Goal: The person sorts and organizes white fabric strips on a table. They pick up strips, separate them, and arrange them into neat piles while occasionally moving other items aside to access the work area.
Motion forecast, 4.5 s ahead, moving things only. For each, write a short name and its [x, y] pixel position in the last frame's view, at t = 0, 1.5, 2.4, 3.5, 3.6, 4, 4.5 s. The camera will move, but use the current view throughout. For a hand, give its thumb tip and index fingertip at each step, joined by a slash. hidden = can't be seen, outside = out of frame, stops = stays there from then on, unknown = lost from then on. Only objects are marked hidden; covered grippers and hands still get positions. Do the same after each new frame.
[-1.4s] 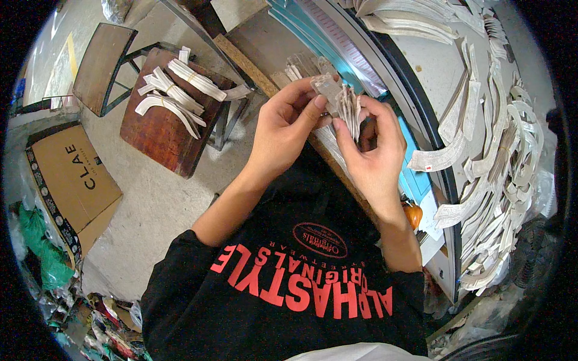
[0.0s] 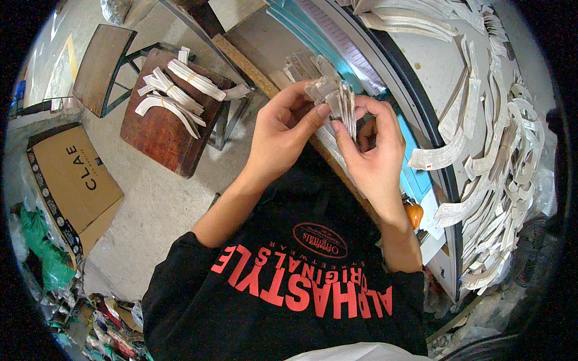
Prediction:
left hand: [326, 108]/[322, 85] [335, 115]/[327, 87] [329, 110]/[324, 88] stops
right hand: [341, 123]/[354, 105] [351, 118]/[357, 109] [348, 121]/[355, 105] [351, 122]/[357, 108] [349, 122]/[357, 108] [342, 129]/[349, 116] [353, 131]/[361, 99]

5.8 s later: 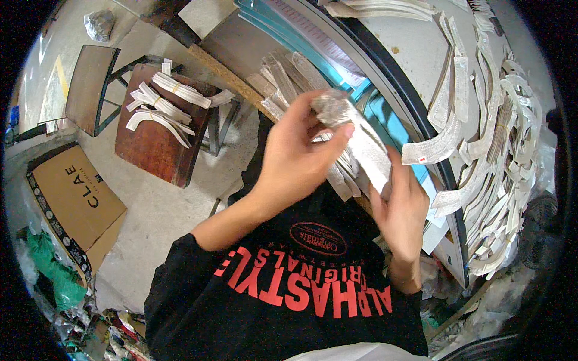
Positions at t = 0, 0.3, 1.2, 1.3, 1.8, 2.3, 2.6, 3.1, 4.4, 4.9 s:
stack of white fabric strips: [358, 137] [387, 137] [400, 134] [397, 133] [388, 119] stops
bundle of straight white fabric strips: hidden hidden hidden hidden [298, 111] [294, 109] [248, 135] [270, 146] [258, 127] [258, 129]
left hand: [351, 130]/[336, 96] [377, 119]/[370, 88] [386, 126]/[379, 102] [380, 135]/[379, 106] [250, 130]/[250, 114] [285, 140]/[286, 117] [251, 126]/[266, 124] [285, 137]/[285, 130] [264, 134]/[266, 125] [260, 132]/[266, 124]
right hand: [375, 184]/[389, 147] [392, 172]/[407, 149] [405, 168]/[412, 163] [403, 169]/[415, 158] [326, 166]/[336, 140] [326, 163]/[327, 152] [305, 160]/[313, 134] [307, 154]/[309, 137] [301, 153]/[301, 142] [302, 150]/[302, 141]

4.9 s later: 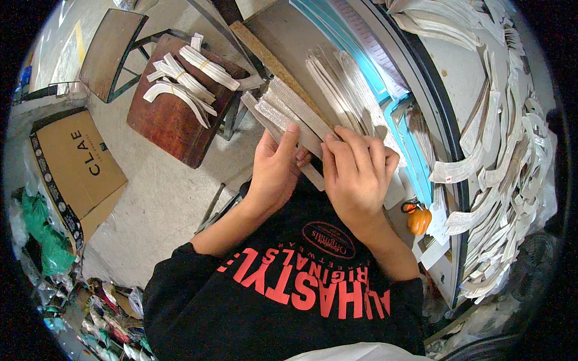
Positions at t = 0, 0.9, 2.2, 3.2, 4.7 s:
bundle of straight white fabric strips: [289, 121] [292, 123] [300, 117] [285, 114] [459, 102]
left hand: [291, 124]/[297, 117] [305, 117]/[304, 112] [309, 103]/[300, 93] [281, 96]/[291, 94] [477, 96]/[461, 86]
right hand: [330, 149]/[333, 141] [339, 140]/[342, 135] [330, 172]/[342, 147] [367, 162]/[382, 137] [474, 101]/[470, 105]

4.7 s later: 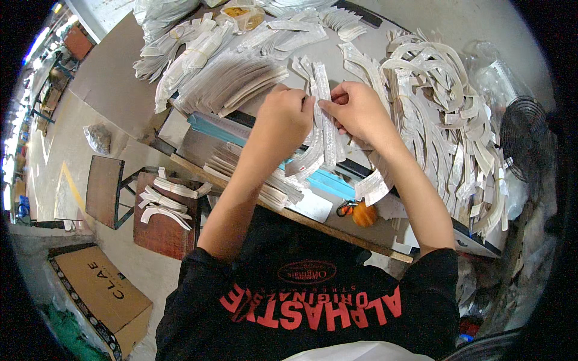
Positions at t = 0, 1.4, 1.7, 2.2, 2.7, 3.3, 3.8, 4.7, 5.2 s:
bundle of straight white fabric strips: [318, 113] [286, 146] [267, 143] [208, 178] [194, 184] [187, 166] [238, 201] [314, 215] [292, 215]
curved white strip with red tag: [309, 161] [280, 213] [274, 207] [231, 233] hidden hidden hidden hidden hidden
yellow rubber band: hidden hidden hidden hidden hidden [189, 158] [285, 182] [283, 203] [265, 211]
left hand: [312, 99]/[302, 104] [272, 121]/[304, 120] [260, 128]/[287, 123] [200, 169]/[219, 156] [193, 181]/[207, 164] [183, 169]/[206, 152] [224, 200]/[260, 197] [291, 219]/[289, 202] [275, 213]/[273, 200]
right hand: [320, 103]/[330, 105] [311, 146]/[308, 133] [291, 152]/[284, 142] [253, 15]/[257, 14] outside [193, 153]/[188, 147] [292, 165]/[289, 155] [350, 194]/[314, 120] [333, 159]/[289, 127]

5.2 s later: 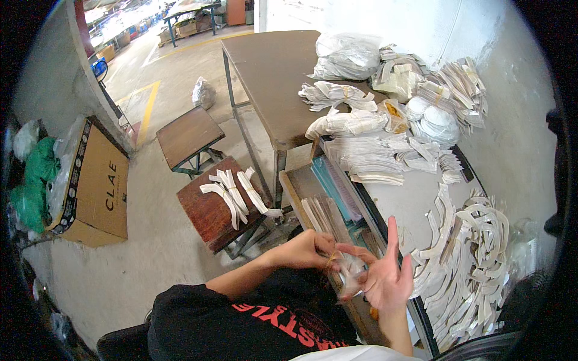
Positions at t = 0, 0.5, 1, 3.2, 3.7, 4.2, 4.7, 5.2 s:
bundle of straight white fabric strips: [350, 273] [352, 239] [274, 197] [466, 239] [450, 216] [440, 209] stops
yellow rubber band: [334, 259] [336, 237] hidden hidden hidden hidden hidden hidden
curved white fabric strip with sticker: hidden hidden hidden hidden hidden [460, 257] [459, 256] [473, 253]
left hand: [333, 266]/[337, 257] [338, 243]/[335, 241] [279, 208]/[274, 204] unknown
right hand: [411, 250]/[392, 217] [342, 245]/[347, 236] [336, 255]/[333, 241] [451, 254]/[463, 240] [455, 256]/[458, 250] [460, 260]/[464, 258] [461, 258]/[467, 253] [469, 252]/[475, 251]

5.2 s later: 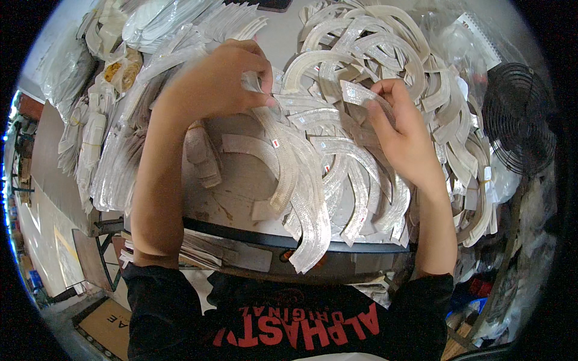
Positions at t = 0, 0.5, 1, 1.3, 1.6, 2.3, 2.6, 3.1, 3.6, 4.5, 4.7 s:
curved white fabric strip with sticker: [372, 99] [364, 115] [399, 100] [386, 114] [388, 123] [350, 129] [349, 131] [342, 135] [389, 89] [435, 136] [459, 136]
shiny curved white fabric strip: [309, 103] [315, 107] [322, 87] [319, 79] [312, 66] [307, 77] [309, 79] [314, 82] [312, 91] [381, 48] [385, 54]
left hand: [267, 103]/[262, 87] [277, 103]/[271, 89] [276, 73]/[272, 66] [276, 61]/[270, 55] [265, 47]/[259, 42] [260, 72]/[266, 52] [268, 93]/[281, 76] [271, 95]/[277, 81] [287, 88]/[291, 61] [313, 89]/[322, 59] [307, 72]/[323, 42]
right hand: [363, 106]/[373, 93] [359, 126]/[366, 114] [391, 103]/[390, 91] [381, 123]/[381, 108] [383, 132]/[378, 114] [355, 138]/[334, 104] [354, 140]/[330, 106] [352, 145]/[326, 110] [382, 100]/[389, 78] [417, 107]/[437, 56] [429, 106]/[433, 61]

